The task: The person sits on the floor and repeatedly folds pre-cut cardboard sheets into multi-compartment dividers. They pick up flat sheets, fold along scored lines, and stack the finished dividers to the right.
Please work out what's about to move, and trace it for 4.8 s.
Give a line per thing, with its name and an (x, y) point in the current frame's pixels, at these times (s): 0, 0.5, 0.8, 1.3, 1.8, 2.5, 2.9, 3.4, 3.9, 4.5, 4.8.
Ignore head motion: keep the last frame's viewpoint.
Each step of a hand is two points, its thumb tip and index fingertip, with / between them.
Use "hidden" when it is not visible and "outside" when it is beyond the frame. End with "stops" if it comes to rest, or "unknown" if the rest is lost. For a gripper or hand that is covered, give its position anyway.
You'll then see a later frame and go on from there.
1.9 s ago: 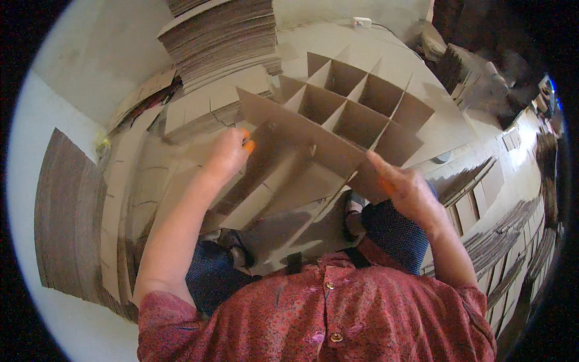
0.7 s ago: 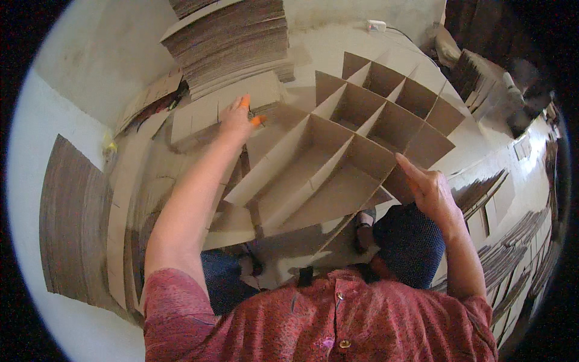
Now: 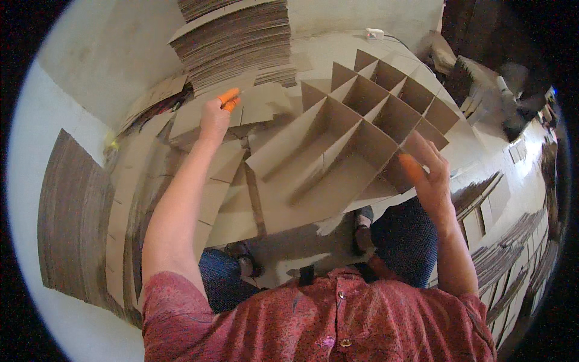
cardboard grid divider: (357, 131) (357, 131) (357, 131) (354, 142) (356, 141) (465, 175) (543, 211) (473, 227) (473, 216) stops
short slotted cardboard strip: (231, 107) (346, 115) (334, 160) (327, 170) (324, 172) hidden hidden hidden hidden hidden hidden
left hand: (241, 104)/(242, 95) (307, 241)/(306, 224) (309, 240)/(309, 227) (303, 235)/(304, 223) (252, 192)/(250, 179) (328, 254)/(331, 244) (321, 256)/(325, 247) (314, 254)/(320, 246) (260, 164)/(256, 147) (251, 105)/(251, 101) (269, 130)/(275, 118)
right hand: (402, 159)/(413, 127) (431, 177)/(427, 161) (398, 201)/(395, 192) (381, 208)/(382, 197) (425, 143)/(439, 127) (451, 219)/(474, 187) (505, 232)/(524, 221) (450, 226)/(462, 222) (447, 231)/(461, 226) (423, 201)/(434, 186) (370, 195)/(363, 184)

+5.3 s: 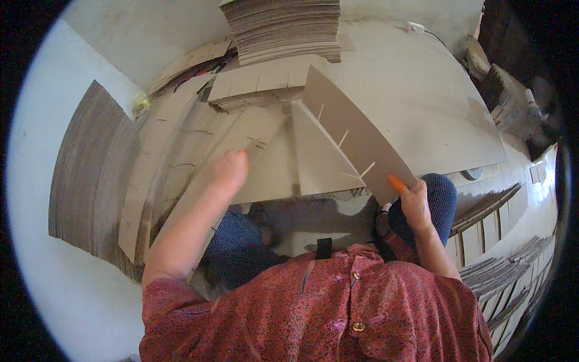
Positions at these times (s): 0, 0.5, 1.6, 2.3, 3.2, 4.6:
short slotted cardboard strip: (355, 136) (324, 108) (349, 128) (342, 108) (331, 100) (348, 123)
long slotted cardboard strip: (222, 172) (256, 203) (350, 211) (313, 266) (314, 272) (353, 231)
long slotted cardboard strip: hidden hidden (222, 180) (236, 183) (214, 164) (311, 198)
left hand: (249, 164)/(239, 158) (302, 158)/(295, 152) (305, 183)/(291, 161) (244, 131)/(249, 124) (233, 112)/(238, 106) (327, 165)/(330, 155)
right hand: (391, 178)/(388, 175) (380, 174)/(375, 171) (383, 157)/(381, 150) (400, 156)/(397, 139) (399, 171)/(400, 154) (399, 164)/(395, 150)

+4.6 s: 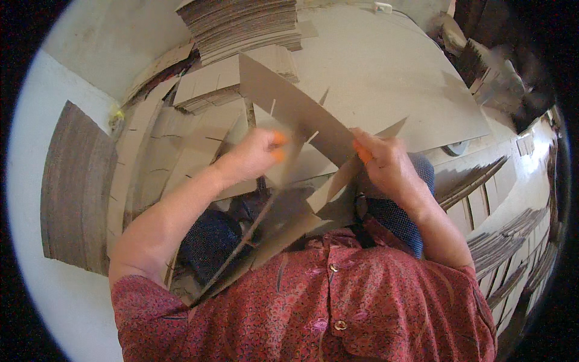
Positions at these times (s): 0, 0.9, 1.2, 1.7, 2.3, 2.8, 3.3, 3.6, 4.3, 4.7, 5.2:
short slotted cardboard strip: (303, 110) (300, 118) (297, 128) (280, 120) (280, 105) (303, 118) (357, 67) (366, 58) hidden hidden hidden
long slotted cardboard strip: (303, 222) (296, 214) (305, 224) (299, 235) (293, 219) (297, 211) (337, 163) (346, 163) hidden hidden hidden
long slotted cardboard strip: (276, 190) (257, 208) (269, 216) (266, 218) (263, 205) (277, 194) (318, 151) (326, 140) hidden hidden hidden
long slotted cardboard strip: (204, 154) (198, 152) (201, 165) (180, 163) (213, 170) (232, 174) (290, 131) (303, 121) hidden hidden hidden
cardboard grid divider: hidden hidden hidden hidden hidden hidden (327, 127) (336, 118) (328, 139) (321, 136) (336, 127)
short slotted cardboard strip: (222, 77) (222, 77) (222, 77) (222, 77) (222, 77) (222, 77) (222, 77) (233, 58) (387, 54) (379, 63) (381, 89)
left hand: (285, 156)/(290, 145) (214, 163)/(202, 158) (206, 159)/(203, 158) (190, 131)/(187, 135) (244, 127)/(238, 125) (271, 109)/(268, 115) (266, 83)/(256, 63) (252, 64)/(252, 63) (290, 131)/(287, 128) (266, 136)/(264, 127) (263, 132)/(259, 124)
right hand: (359, 147)/(353, 133) (338, 147)/(327, 117) (345, 158)/(337, 132) (343, 160)/(329, 131) (341, 149)/(327, 119) (345, 147)/(334, 121) (382, 80)/(372, 62) (386, 59)/(393, 39) (460, 110)/(457, 98) (452, 120)/(449, 120) (444, 131)/(441, 124)

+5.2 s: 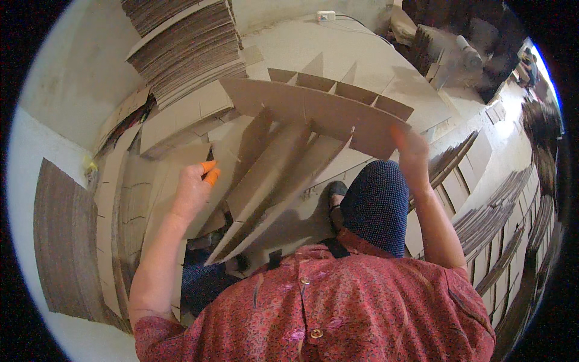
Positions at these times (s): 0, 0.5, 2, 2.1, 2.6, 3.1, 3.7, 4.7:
cardboard grid divider: (289, 149) (298, 152) (308, 147) (302, 147) (294, 137) (285, 127) (265, 138) (265, 138)
short slotted cardboard strip: (315, 110) (314, 112) (313, 115) (310, 115) (309, 111) (310, 95) (295, 94) hidden
short slotted cardboard strip: (185, 116) (185, 116) (185, 116) (185, 116) (185, 116) (186, 113) (181, 117) (289, 104)
left hand: (217, 171)/(214, 163) (251, 154)/(245, 137) (254, 127)/(242, 124) (247, 131)/(238, 133) (220, 120)/(210, 112) (210, 116)/(205, 109) (191, 120)/(192, 117) (226, 80)/(225, 74)
right hand: (396, 132)/(392, 124) (380, 140)/(383, 120) (371, 156)/(362, 127) (376, 149)/(362, 121) (370, 140)/(355, 118) (364, 119)/(353, 98) (332, 116)/(329, 98) (374, 156)/(371, 148)

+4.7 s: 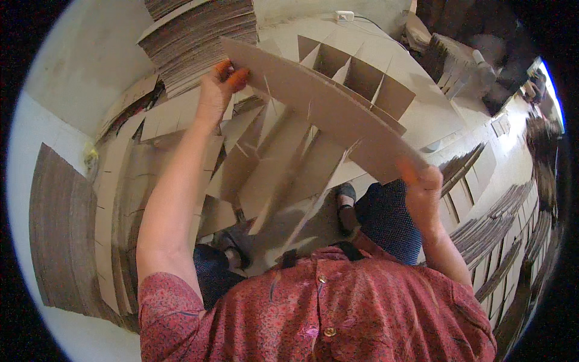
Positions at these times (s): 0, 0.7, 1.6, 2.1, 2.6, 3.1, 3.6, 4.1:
cardboard grid divider: (308, 145) (325, 137) (319, 129) (314, 136) (314, 136) (307, 143) (311, 140) (367, 140)
short slotted cardboard strip: (321, 104) (320, 125) (323, 120) hidden hidden hidden hidden hidden
short slotted cardboard strip: (176, 113) (176, 113) (192, 109) (227, 107) (275, 157) (269, 188) hidden hidden
left hand: (247, 72)/(244, 65) (287, 158)/(281, 151) (214, 118)/(205, 104) (263, 126)/(271, 107) (218, 102)/(215, 89) (211, 134)/(211, 129) (212, 163)/(232, 150) (310, 209)/(312, 182)
right hand: (399, 164)/(396, 156) (382, 170)/(377, 143) (387, 152)/(381, 131) (363, 133)/(351, 119) (378, 187)/(372, 177) (358, 202)/(360, 176) (374, 154)/(395, 123) (355, 178)/(356, 152)

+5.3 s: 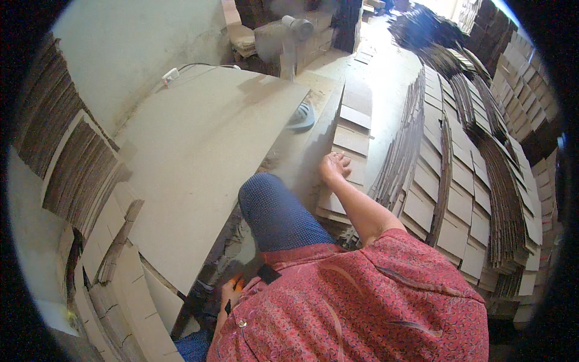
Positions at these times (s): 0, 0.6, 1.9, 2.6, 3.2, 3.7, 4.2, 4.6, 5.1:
short slotted cardboard strip: (107, 226) (107, 226) (107, 230) (191, 233) (187, 237) (188, 231) (181, 227) (136, 235) (176, 247)
long slotted cardboard strip: (136, 303) (136, 303) (136, 303) (136, 303) (136, 303) (136, 303) (140, 319) (169, 338) (189, 306)
left hand: (240, 281)/(241, 274) (242, 278)/(240, 272) (119, 221)/(117, 219) (229, 273)/(224, 261) (234, 284)/(232, 279) (177, 293)/(160, 287) (142, 298)/(141, 302) (163, 282)/(160, 283) (200, 268)/(198, 261)
right hand: (324, 164)/(337, 154) (321, 171)/(338, 158) (227, 217)/(227, 213) (224, 220)/(222, 223) (223, 226)/(226, 230) (234, 222)/(230, 222) (233, 227)/(230, 225) (214, 242)/(206, 238) (229, 240)/(225, 234)

